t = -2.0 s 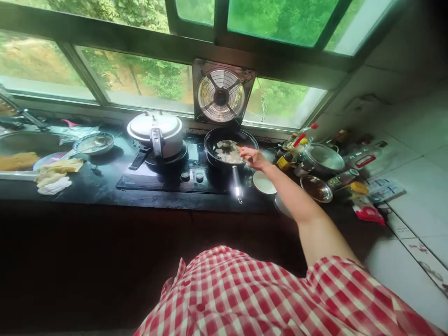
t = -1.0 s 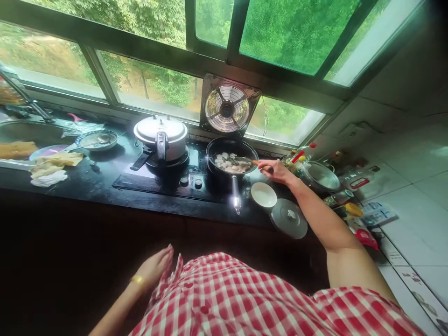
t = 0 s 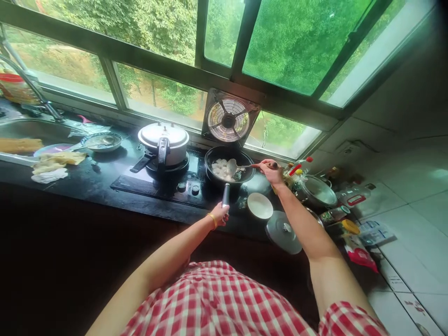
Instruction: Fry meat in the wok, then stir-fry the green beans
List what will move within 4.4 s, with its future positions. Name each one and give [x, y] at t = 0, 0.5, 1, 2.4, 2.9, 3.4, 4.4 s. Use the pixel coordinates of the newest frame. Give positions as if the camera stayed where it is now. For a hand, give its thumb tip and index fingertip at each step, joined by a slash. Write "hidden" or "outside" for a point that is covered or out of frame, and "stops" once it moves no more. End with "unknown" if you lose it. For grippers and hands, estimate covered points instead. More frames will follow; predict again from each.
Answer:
metal ladle with wooden handle: [249, 166] [239, 167] hidden [249, 176] [253, 166] [254, 167] [256, 171]
right hand: [259, 163]/[260, 165] [248, 171]/[248, 174] unknown

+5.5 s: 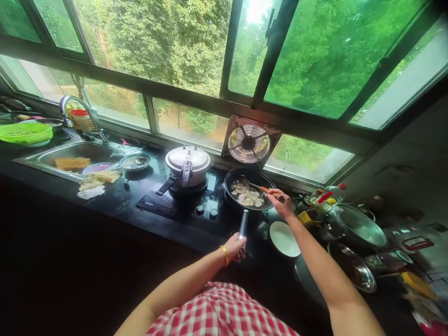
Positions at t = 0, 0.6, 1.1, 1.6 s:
metal ladle with wooden handle: [260, 189] [266, 191] [248, 195] [276, 201]
left hand: [246, 238]/[245, 240] [244, 250]/[243, 250] [235, 255]/[236, 245] [241, 256]/[241, 248]
right hand: [269, 195]/[269, 196] [271, 202]/[270, 202] [260, 207]/[260, 205] [284, 203]/[285, 204]

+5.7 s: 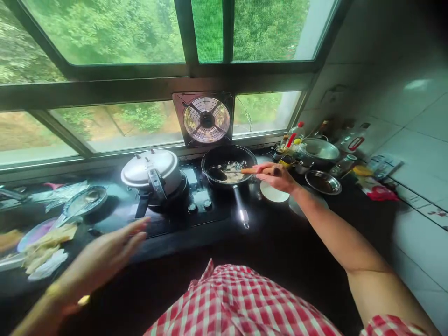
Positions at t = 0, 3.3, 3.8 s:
metal ladle with wooden handle: [241, 171] [254, 171] [261, 161]
meat slices: [232, 172] [242, 178] [235, 173]
left hand: [142, 237]/[149, 218] [372, 276]/[368, 274] [259, 254]/[260, 261]
right hand: [256, 176]/[256, 179] [272, 168]/[275, 172] [273, 155]/[275, 154]

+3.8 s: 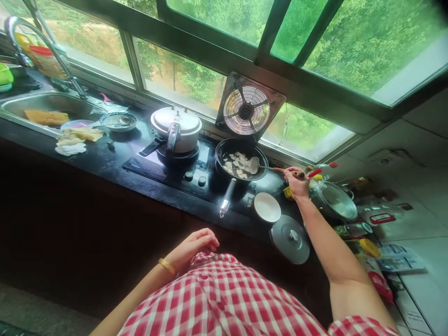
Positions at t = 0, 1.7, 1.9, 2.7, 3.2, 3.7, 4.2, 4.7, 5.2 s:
metal ladle with wooden handle: [270, 169] [270, 161] [262, 156] [269, 159] [257, 161] [263, 160] [264, 165] [266, 165] [251, 156]
left hand: [215, 235]/[213, 243] [204, 236]/[203, 242] [202, 238]/[202, 244] [205, 237]/[203, 242] [206, 238]/[205, 243] [203, 238]/[202, 243] [209, 227]/[206, 230] [206, 229]/[204, 232] [200, 231]/[199, 234]
right hand: [285, 169]/[287, 170] [284, 159]/[286, 161] [271, 155]/[274, 157] [278, 164]/[279, 162] [273, 164]/[275, 164] [277, 165]/[278, 164] [276, 174]/[275, 173] [285, 163]/[287, 166] [268, 157]/[270, 158]

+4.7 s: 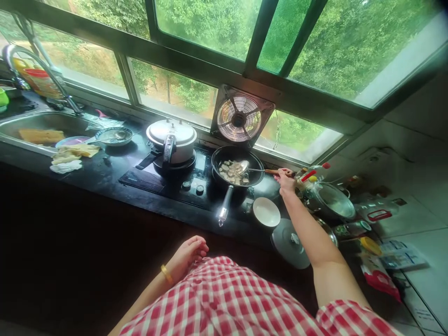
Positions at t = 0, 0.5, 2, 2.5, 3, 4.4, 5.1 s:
metal ladle with wooden handle: [262, 171] [246, 163] [263, 168] [248, 166] [248, 169] [260, 168] [248, 162]
right hand: [279, 168]/[281, 171] [262, 164]/[264, 163] [274, 168]/[277, 169] [265, 164]/[268, 165] [265, 171]/[267, 170] [272, 168]/[273, 168] [260, 166]/[261, 165]

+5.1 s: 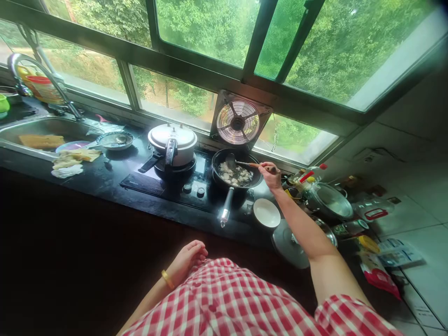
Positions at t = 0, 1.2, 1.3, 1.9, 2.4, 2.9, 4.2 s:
metal ladle with wooden handle: [248, 164] [267, 171] [269, 173] [257, 167] [246, 170] [260, 172] [252, 170]
right hand: [259, 167]/[260, 167] [277, 174]/[278, 173] [277, 173]/[278, 173] [263, 169]/[263, 169] [258, 170]/[259, 169] [274, 174]/[276, 173] [263, 172]/[264, 171]

